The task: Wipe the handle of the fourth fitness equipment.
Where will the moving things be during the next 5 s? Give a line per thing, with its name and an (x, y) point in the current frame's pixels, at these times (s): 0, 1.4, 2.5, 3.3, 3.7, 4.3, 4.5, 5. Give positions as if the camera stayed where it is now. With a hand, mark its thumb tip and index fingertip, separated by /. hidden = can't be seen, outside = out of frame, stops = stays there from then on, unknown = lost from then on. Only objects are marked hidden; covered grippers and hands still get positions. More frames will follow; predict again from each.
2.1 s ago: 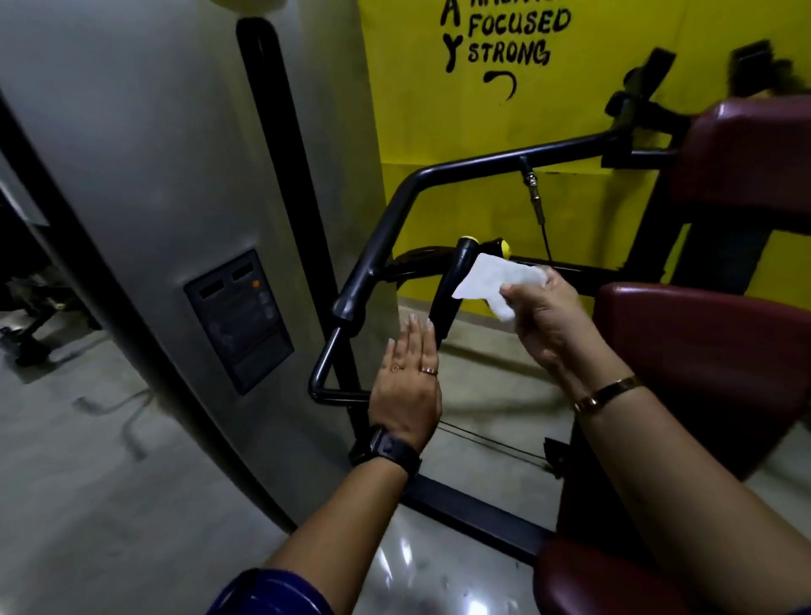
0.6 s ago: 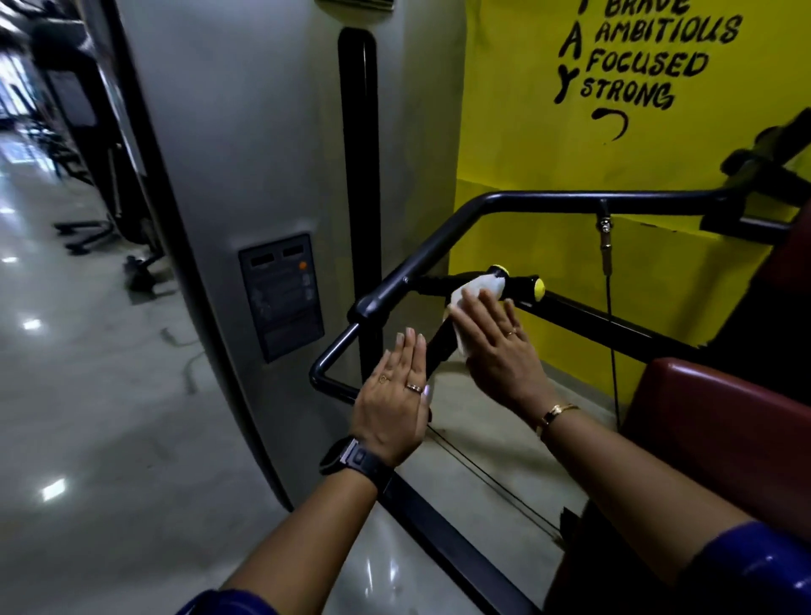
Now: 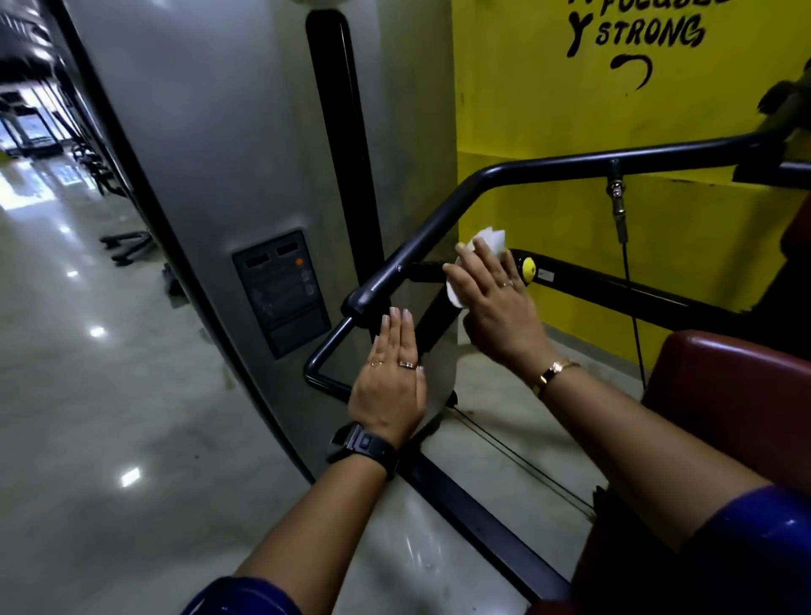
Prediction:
white wipe: (480, 257) (450, 320) (436, 323) (435, 329) (457, 275) (470, 255) stops
right hand: (479, 301)/(453, 262) (435, 342)/(473, 286) (479, 301)/(423, 304) (480, 299)/(421, 309) (483, 251)/(459, 258) (473, 282)/(481, 246) (463, 262)/(464, 247) (445, 303)/(440, 277)

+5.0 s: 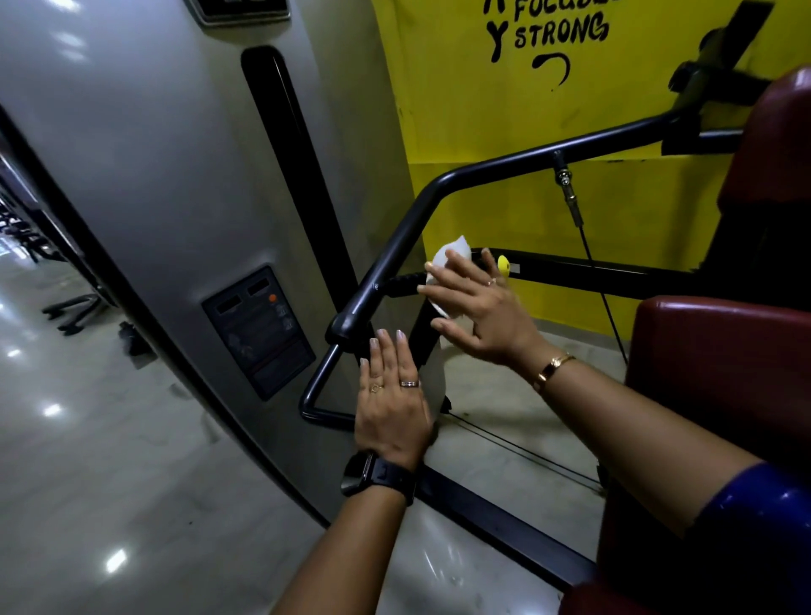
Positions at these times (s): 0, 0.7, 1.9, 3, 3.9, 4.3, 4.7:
white wipe: (447, 265) (437, 282) (438, 281) (436, 289) (448, 261) (444, 277) (432, 286)
right hand: (433, 313)/(422, 289) (421, 319)/(414, 311) (407, 329)/(416, 321) (415, 336)/(410, 308) (416, 299)/(421, 289) (439, 322)/(428, 287) (410, 334)/(416, 323)

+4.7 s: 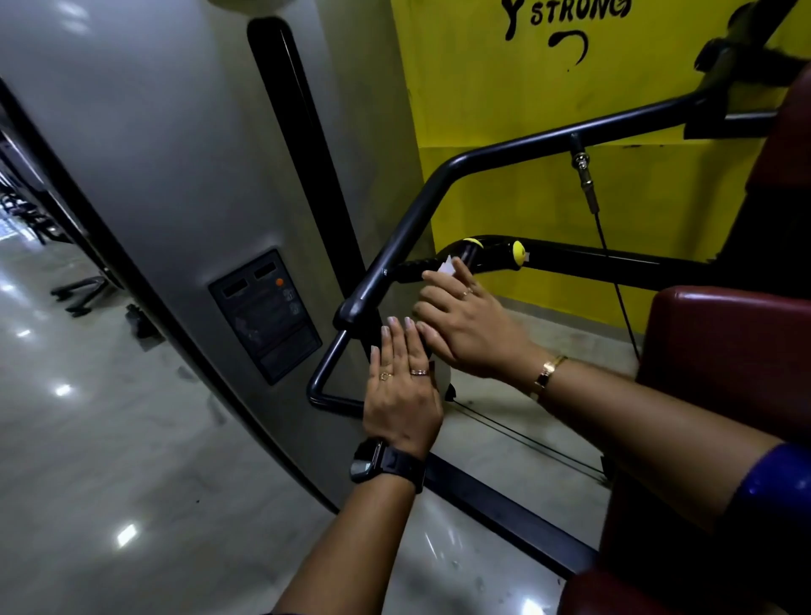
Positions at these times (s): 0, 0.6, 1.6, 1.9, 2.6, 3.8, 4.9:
white wipe: (445, 271) (446, 278) (450, 256) (464, 251) (443, 319) (455, 248) (441, 283)
right hand: (421, 320)/(427, 310) (431, 332)/(420, 309) (453, 245)/(449, 249) (464, 252)/(477, 231) (467, 279)/(434, 294) (451, 242)/(449, 245) (424, 330)/(419, 316)

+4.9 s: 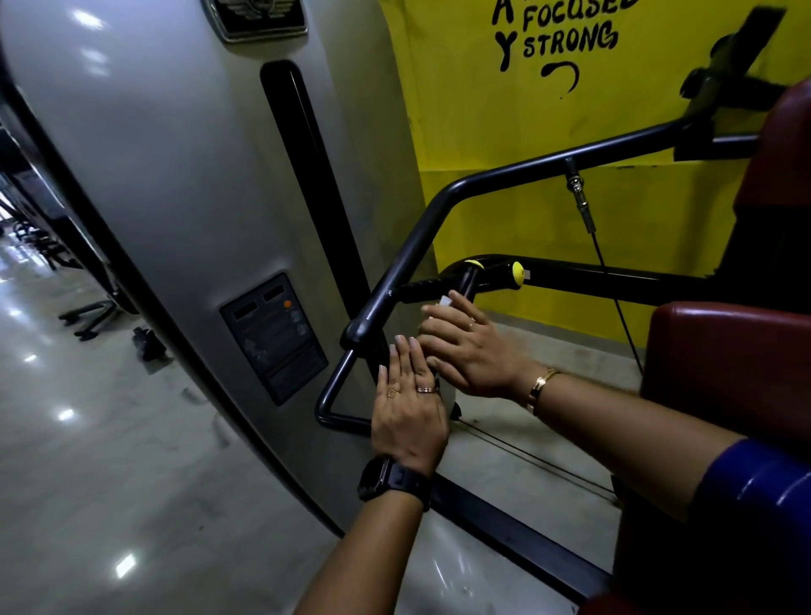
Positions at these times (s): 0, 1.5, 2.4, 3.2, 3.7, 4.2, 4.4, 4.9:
white wipe: (445, 303) hidden hidden (434, 351) (438, 314) (454, 278) (464, 258) (436, 328)
left hand: (430, 384)/(401, 332) (428, 383)/(405, 335) (430, 385)/(405, 337) (436, 394)/(415, 338) (435, 377)/(409, 330) (441, 384)/(408, 330) (441, 383)/(408, 329) (440, 389)/(415, 345)
right hand: (429, 349)/(424, 335) (439, 298)/(448, 298) (439, 273)/(452, 281) (444, 330)/(414, 371) (443, 300)/(428, 308) (432, 291)/(442, 279) (445, 277)/(452, 258) (432, 336)/(424, 316)

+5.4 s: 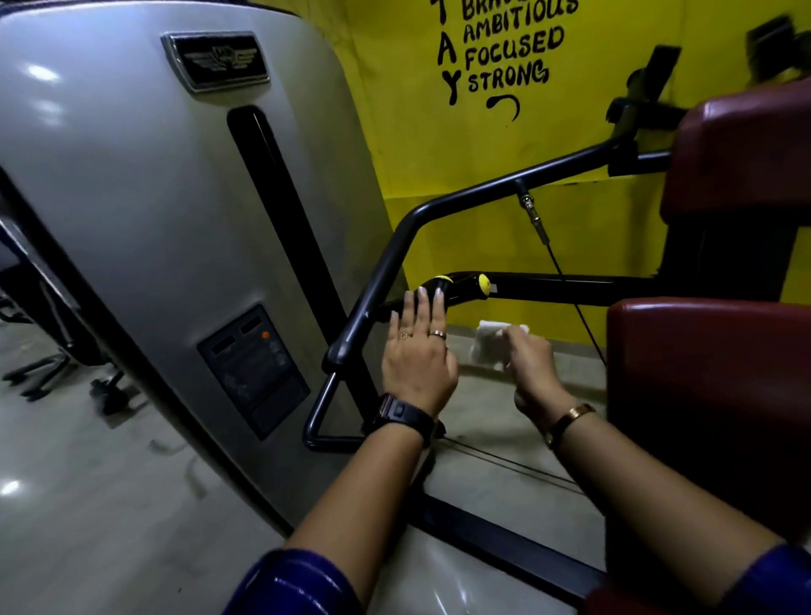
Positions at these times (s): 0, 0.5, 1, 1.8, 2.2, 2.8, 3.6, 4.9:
white wipe: (494, 342) (491, 283) (482, 276) (464, 280) (477, 280) (465, 269) (473, 282) (489, 281)
left hand: (444, 346)/(433, 288) (440, 323)/(432, 272) (440, 322)/(431, 280) (441, 327)/(432, 287) (441, 323)/(433, 284) (440, 323)/(432, 285) (440, 324)/(431, 283) (438, 327)/(435, 274)
right hand: (506, 334)/(487, 327) (483, 278)/(467, 278) (492, 279)/(480, 274) (453, 285)/(457, 270) (465, 284)/(473, 264) (467, 273)/(462, 260) (466, 297)/(478, 264) (504, 265)/(483, 258)

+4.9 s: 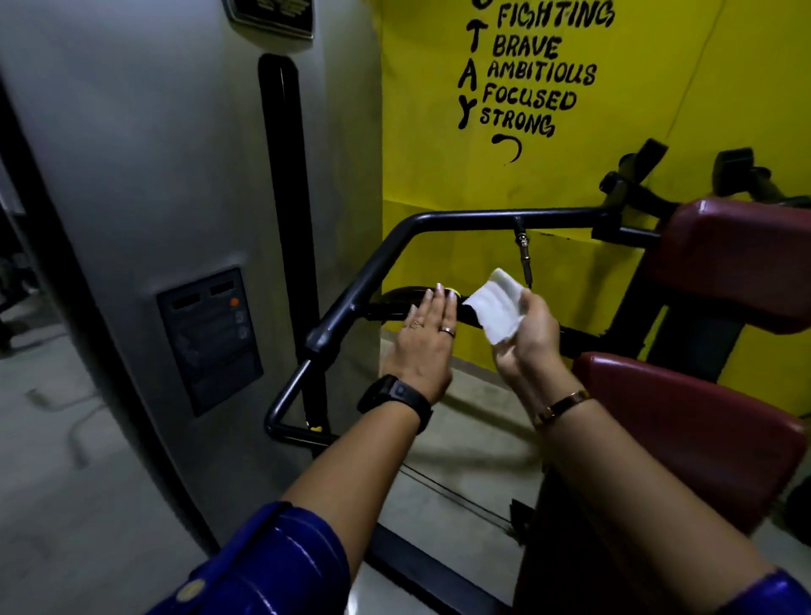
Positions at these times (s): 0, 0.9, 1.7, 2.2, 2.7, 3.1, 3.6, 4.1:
white wipe: (497, 306) (376, 287) (371, 299) (396, 301) (387, 304) (380, 307) (372, 310) (409, 305)
left hand: (435, 338)/(447, 286) (352, 332)/(350, 283) (364, 320)/(364, 277) (368, 325)/(373, 280) (364, 328)/(371, 280) (366, 328)/(372, 281) (365, 329)/(374, 281) (367, 314)/(374, 281)
right hand: (517, 294)/(495, 282) (376, 290)/(372, 271) (359, 304)/(372, 273) (387, 327)/(372, 282) (376, 318)/(376, 287) (373, 320)/(378, 289) (382, 321)/(386, 280) (400, 327)/(411, 279)

